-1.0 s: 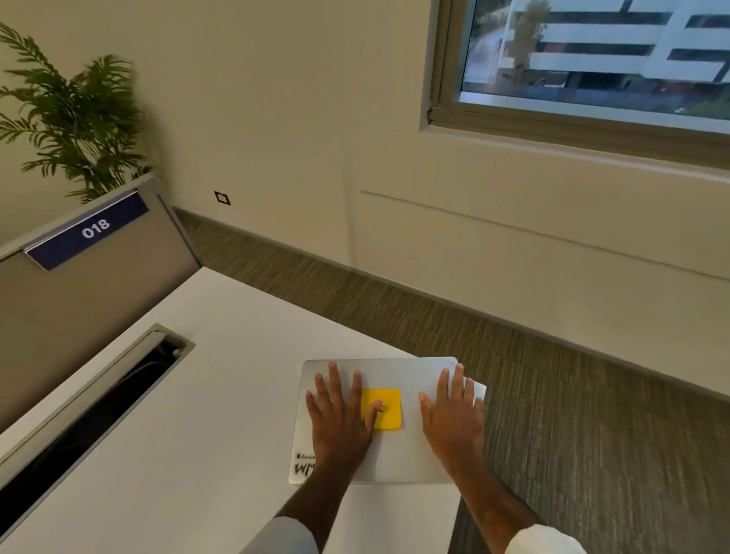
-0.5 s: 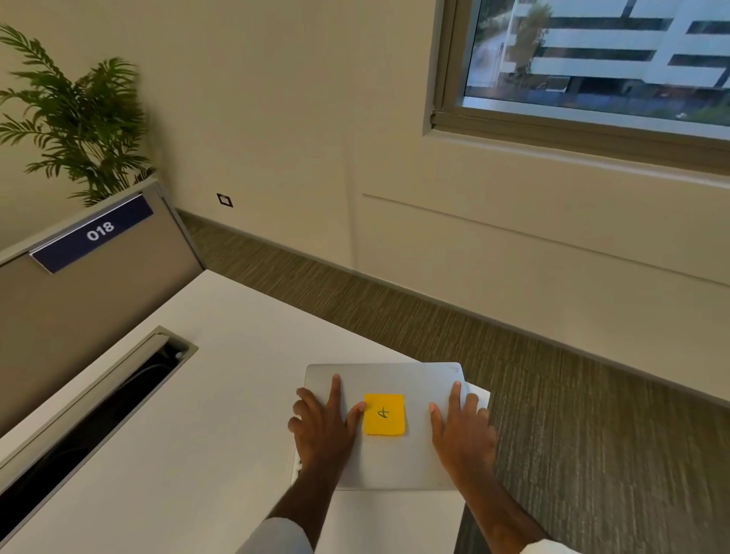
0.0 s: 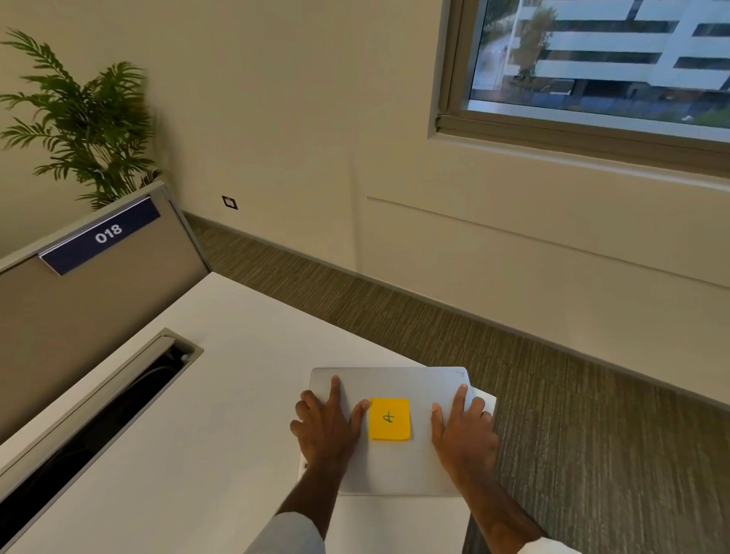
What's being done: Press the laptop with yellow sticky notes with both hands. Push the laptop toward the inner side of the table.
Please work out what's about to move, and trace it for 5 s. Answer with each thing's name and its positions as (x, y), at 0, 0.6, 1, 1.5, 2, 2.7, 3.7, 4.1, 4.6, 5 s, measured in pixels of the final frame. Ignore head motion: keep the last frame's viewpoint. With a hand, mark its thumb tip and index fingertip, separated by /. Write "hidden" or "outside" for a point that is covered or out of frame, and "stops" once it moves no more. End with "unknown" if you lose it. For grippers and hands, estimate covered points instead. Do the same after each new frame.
silver laptop with yellow sticky notes: (390, 427) (391, 426) (392, 430) (369, 435) (315, 451) (174, 524) outside outside outside outside
left hand: (364, 400)/(330, 379) (359, 396)/(317, 380) (362, 399)/(320, 374) (335, 408)/(294, 380) (278, 428)/(231, 402) (113, 515)/(49, 502) outside outside outside outside
right hand: (436, 405)/(466, 386) (430, 397)/(470, 377) (434, 398)/(474, 375) (411, 401)/(449, 374) (355, 410)/(394, 373) (212, 464)/(260, 403) outside/(79, 534) outside outside outside

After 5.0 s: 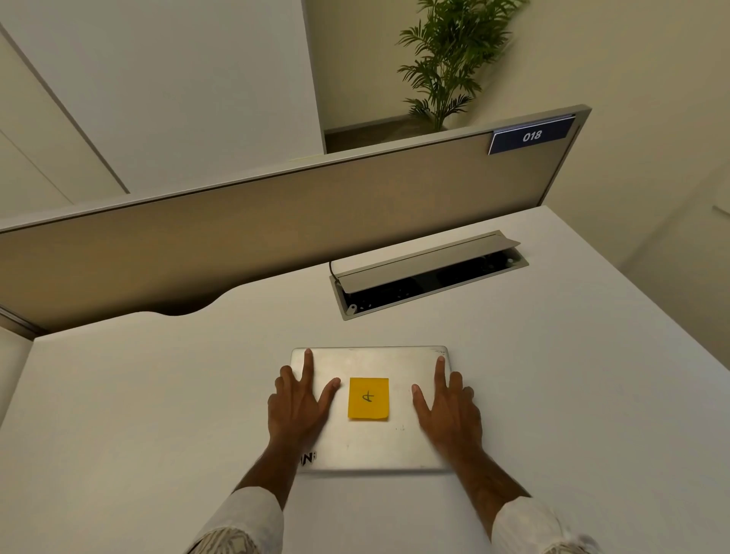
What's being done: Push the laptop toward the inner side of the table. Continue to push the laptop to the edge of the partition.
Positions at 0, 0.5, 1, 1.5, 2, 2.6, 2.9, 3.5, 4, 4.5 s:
silver laptop with yellow sticky notes: (371, 406) (371, 406) (372, 407) (370, 409) (370, 408) (372, 406) (372, 407) (352, 414) (331, 429) (329, 432)
left hand: (333, 379)/(303, 350) (333, 378)/(303, 351) (335, 382)/(303, 356) (345, 401)/(314, 362) (337, 393)/(303, 369) (339, 381)/(295, 363) (339, 386)/(296, 362) (312, 399)/(265, 378) (291, 420)/(241, 404) (286, 425)/(238, 407)
right hand: (417, 386)/(446, 357) (417, 387)/(447, 359) (419, 387)/(448, 362) (412, 393)/(437, 359) (408, 399)/(439, 367) (413, 391)/(445, 360) (413, 387)/(444, 354) (391, 387)/(418, 350) (369, 396)/(393, 359) (369, 400)/(390, 365)

